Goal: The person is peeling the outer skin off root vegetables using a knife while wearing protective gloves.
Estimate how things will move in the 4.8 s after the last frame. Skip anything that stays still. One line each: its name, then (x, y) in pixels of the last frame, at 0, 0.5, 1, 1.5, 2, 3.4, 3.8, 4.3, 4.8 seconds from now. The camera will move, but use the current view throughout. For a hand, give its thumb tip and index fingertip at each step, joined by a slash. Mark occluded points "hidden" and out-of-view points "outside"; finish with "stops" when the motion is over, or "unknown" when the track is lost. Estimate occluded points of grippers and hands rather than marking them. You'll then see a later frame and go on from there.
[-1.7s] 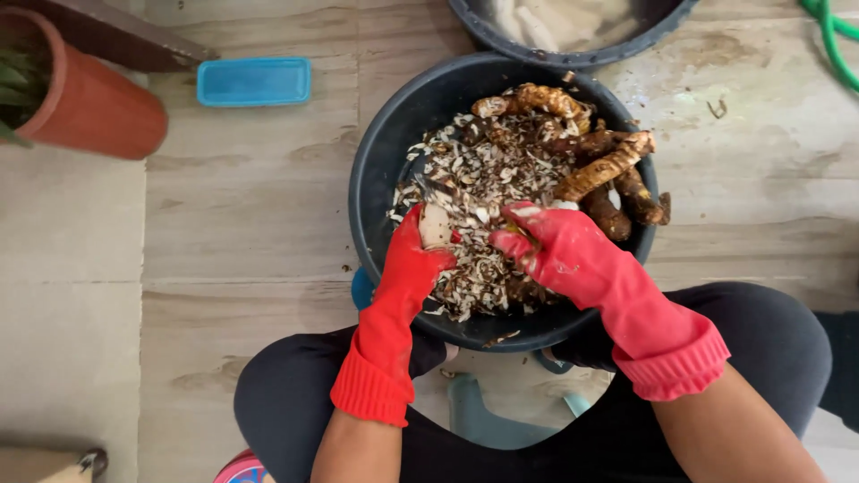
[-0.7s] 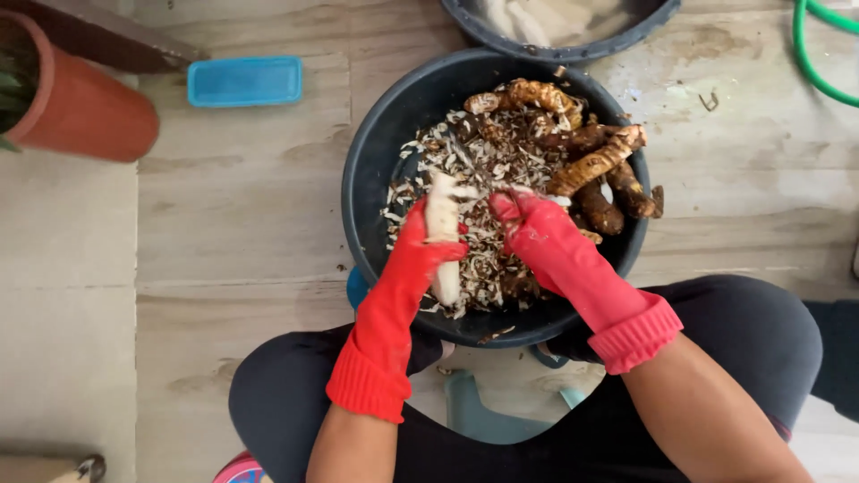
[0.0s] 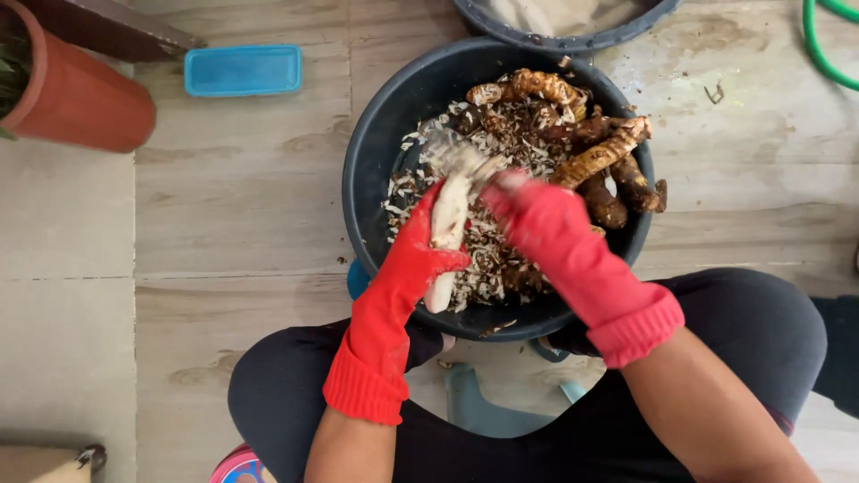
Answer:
yellow-handled peeling knife: (472, 168) (491, 153) (438, 231) (463, 188) (496, 146) (485, 163) (460, 193) (508, 140) (456, 223)
peeled white root: (447, 239) (437, 241) (437, 247) (450, 246) (450, 246) (439, 212) (436, 211) (448, 218) (423, 195)
left hand: (476, 261)/(455, 181) (453, 228)/(436, 190) (439, 195)/(461, 186) (436, 205)/(462, 222) (469, 235)/(450, 210) (466, 237)/(434, 184) (465, 234)/(421, 177) (477, 244)/(454, 202) (448, 239)/(405, 169)
right hand: (525, 174)/(524, 173) (511, 181)/(516, 175) (472, 226)/(471, 232) (484, 217)/(487, 214) (513, 174)/(507, 181) (494, 195)/(500, 191) (474, 219)/(485, 211) (507, 190)/(509, 193) (479, 247)/(489, 234)

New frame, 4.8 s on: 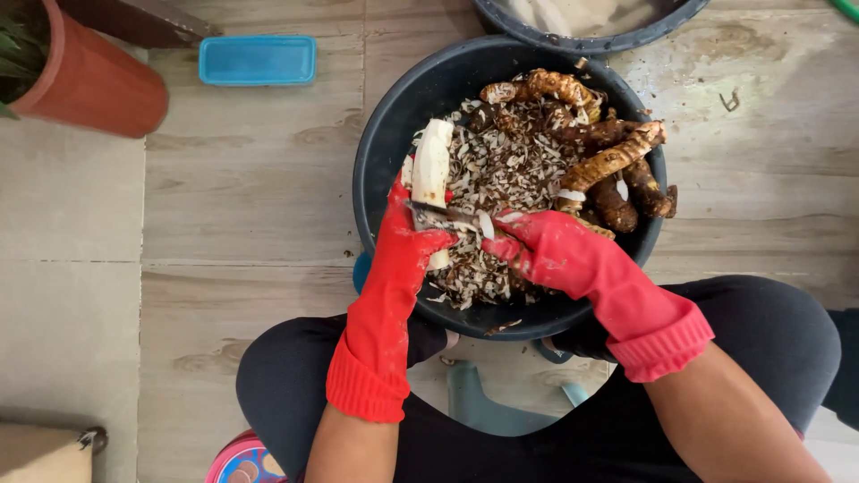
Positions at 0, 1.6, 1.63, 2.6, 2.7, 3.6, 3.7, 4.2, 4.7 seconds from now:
yellow-handled peeling knife: (463, 221) (503, 145) (513, 136) (461, 222) (458, 235) (506, 154) (502, 155) (484, 187) (526, 140)
peeled white root: (431, 192) (466, 215) (469, 221) (424, 192) (425, 190) (446, 202) (452, 211) (465, 237) (464, 235)
left hand: (455, 236)/(415, 165) (465, 223)/(462, 205) (468, 227)/(467, 210) (400, 190)/(431, 187) (397, 185)/(435, 187) (414, 197)/(470, 205) (423, 202)/(474, 205) (497, 261)/(476, 204) (487, 255)/(461, 191)
right hand: (486, 246)/(496, 233) (518, 180)/(521, 180) (518, 177)/(522, 182) (488, 249)/(489, 253) (488, 260)/(484, 246) (521, 182)/(524, 184) (512, 189)/(525, 201) (514, 204)/(513, 208) (542, 163)/(544, 164)

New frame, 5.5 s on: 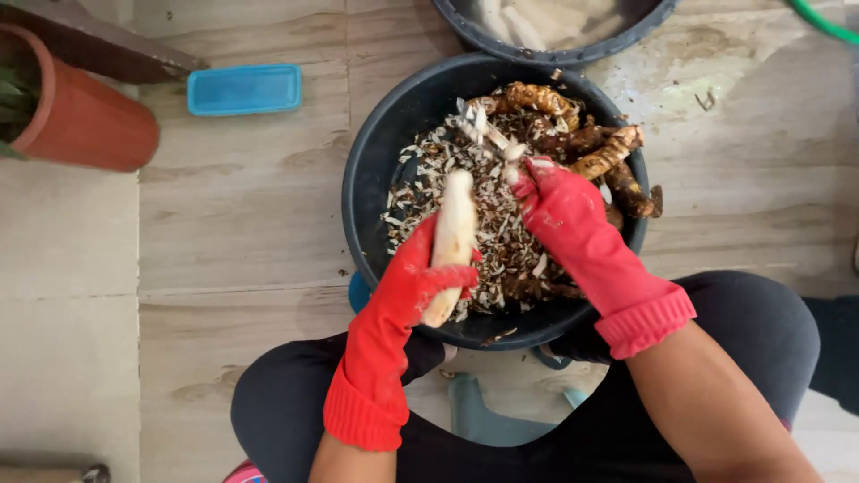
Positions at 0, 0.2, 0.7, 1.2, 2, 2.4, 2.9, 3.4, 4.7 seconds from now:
yellow-handled peeling knife: (502, 144) (480, 170) (498, 154) (499, 147) (499, 150) (482, 231) (520, 158) (493, 158) (444, 219)
peeled white root: (451, 248) (445, 244) (457, 263) (453, 262) (454, 263) (411, 211) (458, 212) (455, 239) (436, 245)
left hand: (476, 268)/(457, 204) (464, 257)/(452, 210) (486, 281)/(477, 219) (482, 278)/(477, 219) (479, 286)/(485, 241) (419, 209)/(404, 171) (392, 228)/(445, 188) (490, 249)/(460, 212) (459, 256)/(436, 219)
right hand: (535, 170)/(542, 176) (487, 206)/(496, 193) (514, 183)/(519, 176) (510, 193)/(513, 204) (524, 174)/(529, 173) (484, 208)/(468, 234) (527, 173)/(513, 189) (491, 174)/(477, 180) (469, 242)/(473, 221)

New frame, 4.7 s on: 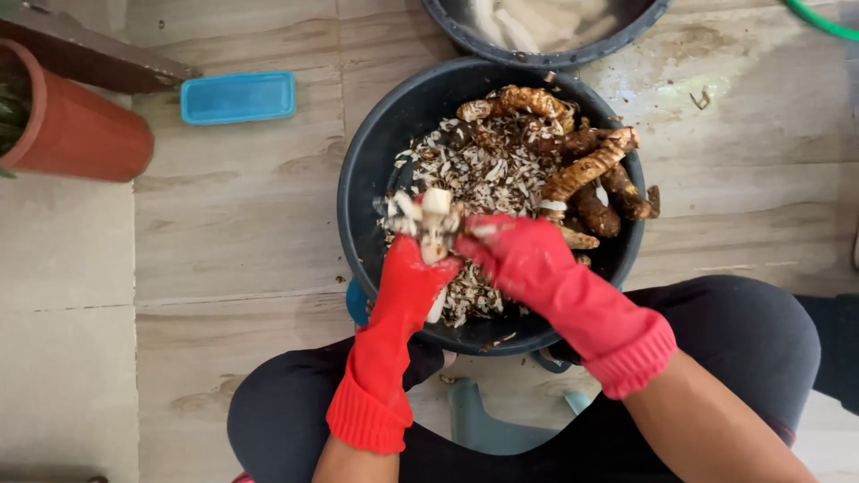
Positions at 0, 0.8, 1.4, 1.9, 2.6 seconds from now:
yellow-handled peeling knife: (443, 225) (461, 183) (450, 209) (479, 174) (471, 188)
peeled white root: (435, 252) (437, 259) (436, 258) (422, 267) (448, 261)
left hand: (458, 263)/(435, 226) (463, 261)/(438, 203) (441, 248)/(432, 203) (404, 215)/(452, 234) (433, 216)/(470, 214)
right hand: (468, 249)/(472, 227) (505, 181)/(495, 194) (477, 209)/(479, 225) (477, 207)/(486, 230) (540, 181)/(540, 188)

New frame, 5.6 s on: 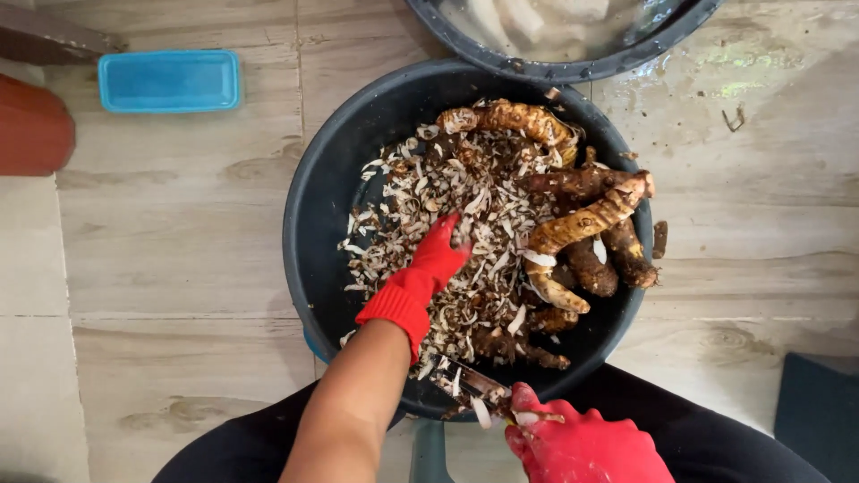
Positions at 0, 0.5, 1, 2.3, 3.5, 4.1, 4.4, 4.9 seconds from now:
yellow-handled peeling knife: (486, 389) hidden hidden (438, 339) (437, 293) (455, 324) (416, 301) (418, 335)
thick brown root: (577, 184) (577, 184) (581, 183) (299, 358) (345, 308) (346, 357) (342, 334) (369, 344)
left hand: (473, 248)/(456, 215) (407, 285)/(400, 293) (553, 210)/(569, 159) (318, 286)/(322, 273) (346, 256)/(358, 263) (325, 280)/(366, 269) (297, 259)/(371, 257) (348, 278)/(376, 268)

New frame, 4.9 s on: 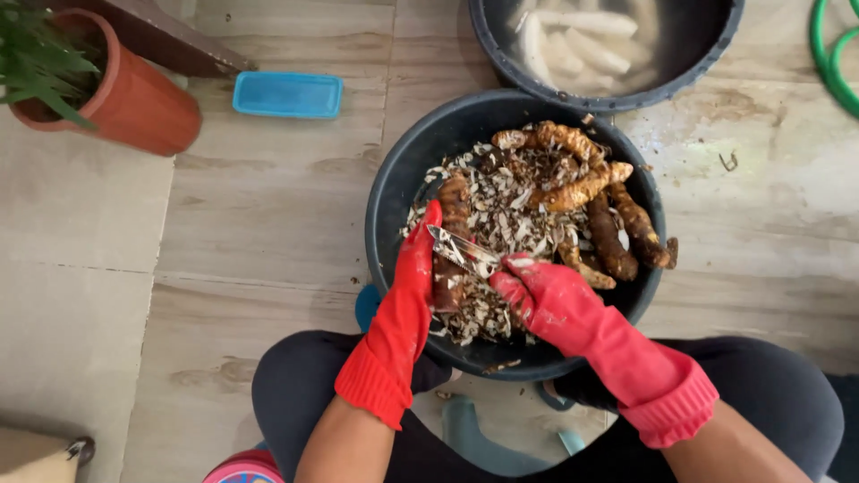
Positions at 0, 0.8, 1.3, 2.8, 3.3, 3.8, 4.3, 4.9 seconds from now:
yellow-handled peeling knife: (481, 255) (468, 240) (472, 240) (462, 255) (466, 256) (479, 218) (452, 269) (449, 269)
thick brown root: (452, 241) (448, 265) (447, 270) (442, 258) (445, 253) (457, 273) (436, 244) (441, 247)
left hand: (432, 208)/(447, 214) (442, 223)/(455, 237) (437, 231)/(467, 255) (420, 225)/(426, 217) (434, 227)/(454, 235) (444, 224)/(460, 227) (413, 213)/(448, 236) (420, 228)/(456, 226)
right hand: (497, 282)/(501, 258) (483, 257)/(488, 252) (478, 262)/(486, 249) (483, 275)/(490, 268) (479, 267)/(492, 294) (490, 250)/(500, 238) (477, 268)/(475, 283) (471, 291)/(482, 296)

